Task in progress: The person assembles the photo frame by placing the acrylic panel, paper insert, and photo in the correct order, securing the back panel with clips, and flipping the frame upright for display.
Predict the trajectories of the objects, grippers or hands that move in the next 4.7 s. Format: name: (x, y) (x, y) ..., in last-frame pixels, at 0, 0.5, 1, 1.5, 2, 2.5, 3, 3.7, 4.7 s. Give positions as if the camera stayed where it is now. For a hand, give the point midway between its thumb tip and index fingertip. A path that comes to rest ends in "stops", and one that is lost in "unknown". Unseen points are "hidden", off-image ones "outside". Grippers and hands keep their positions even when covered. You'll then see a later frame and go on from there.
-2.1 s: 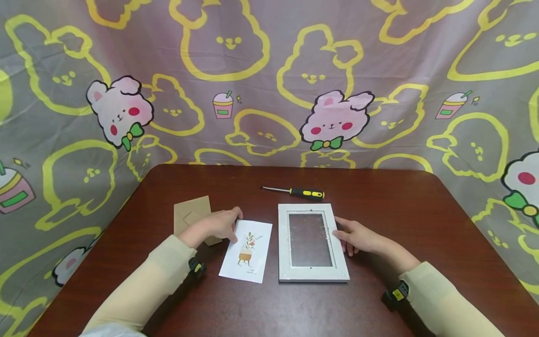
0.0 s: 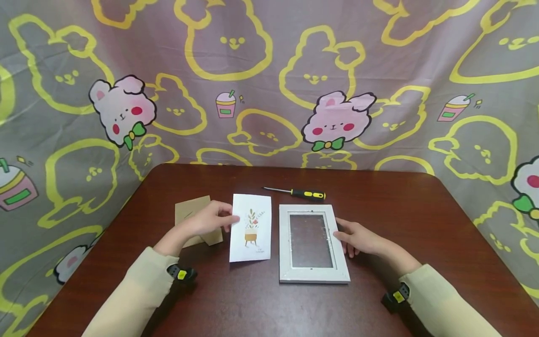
white photo print with potted plant drawing: (251, 227) (251, 220) (269, 212) (291, 218) (297, 229) (301, 237) (302, 239) (305, 241) (310, 241)
left hand: (237, 223) (238, 211) (263, 199) (291, 203) (305, 217) (313, 221) (316, 225) (318, 231) (323, 233)

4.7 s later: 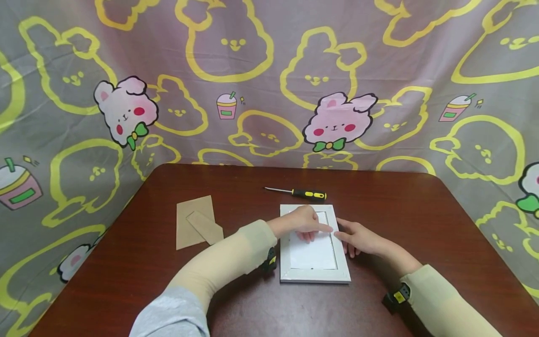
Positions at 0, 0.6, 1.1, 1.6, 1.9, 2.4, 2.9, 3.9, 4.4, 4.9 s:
left hand: (324, 233) (313, 228) (297, 223) (293, 242) (296, 243) unknown

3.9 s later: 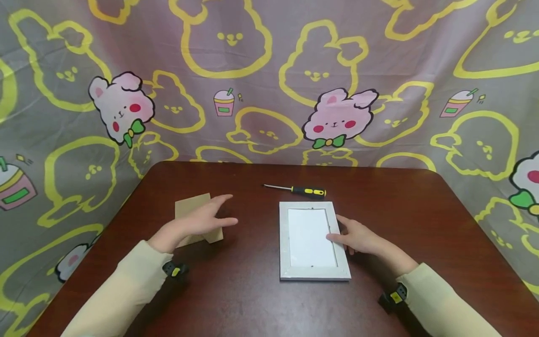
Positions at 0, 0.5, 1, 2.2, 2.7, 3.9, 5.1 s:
brown cardboard back panel with stand: (193, 208) (193, 208) (193, 208) (194, 221) (195, 221) (200, 214) (243, 203)
left hand: (234, 208) (198, 207) (190, 215) (194, 216) (195, 215) (195, 209) (233, 199)

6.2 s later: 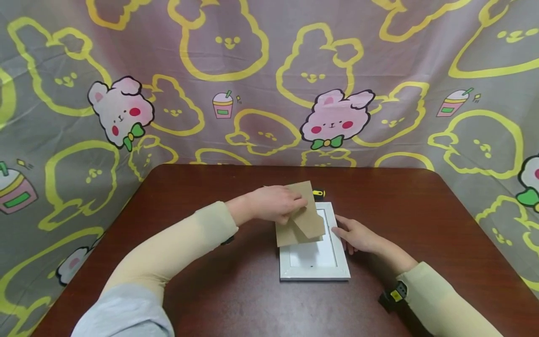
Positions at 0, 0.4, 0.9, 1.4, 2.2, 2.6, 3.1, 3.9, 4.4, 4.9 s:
brown cardboard back panel with stand: (298, 214) (307, 221) (309, 225) (310, 228) (310, 231) (311, 233) (311, 233) (312, 237) stops
left hand: (294, 210) (304, 217) (309, 221) (307, 223) (309, 227) (310, 229) (310, 229) (311, 233) stops

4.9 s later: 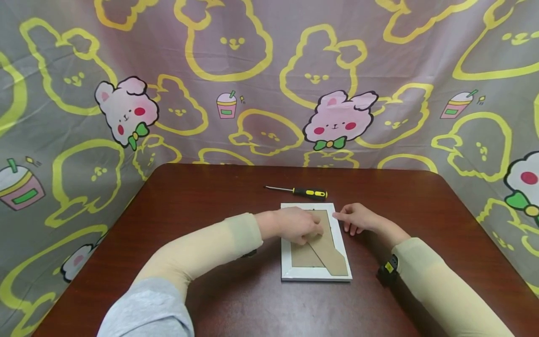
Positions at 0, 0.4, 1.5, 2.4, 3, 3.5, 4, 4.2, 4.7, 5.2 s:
black and yellow screwdriver: (297, 191) (297, 191) (297, 191) (297, 191) (297, 191) (298, 191) (298, 191) (299, 188) (314, 171) (346, 183)
left hand: (312, 237) (288, 209) (301, 235) stops
right hand: (337, 220) (337, 219) (337, 219) (316, 179) (298, 186) (300, 193) (300, 194) (302, 191) (318, 175) (345, 182)

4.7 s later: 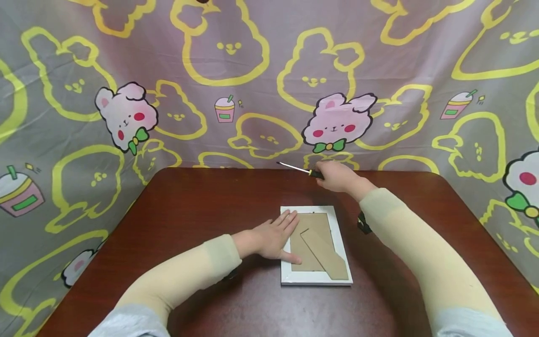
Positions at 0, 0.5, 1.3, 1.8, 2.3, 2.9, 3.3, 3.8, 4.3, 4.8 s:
black and yellow screwdriver: (313, 173) (345, 185) (375, 211) (383, 227) (381, 243) (373, 252) stops
right hand: (317, 178) (345, 184) (369, 210) (371, 223) (368, 237) (357, 246) (355, 245) (356, 245) (354, 244) (351, 244)

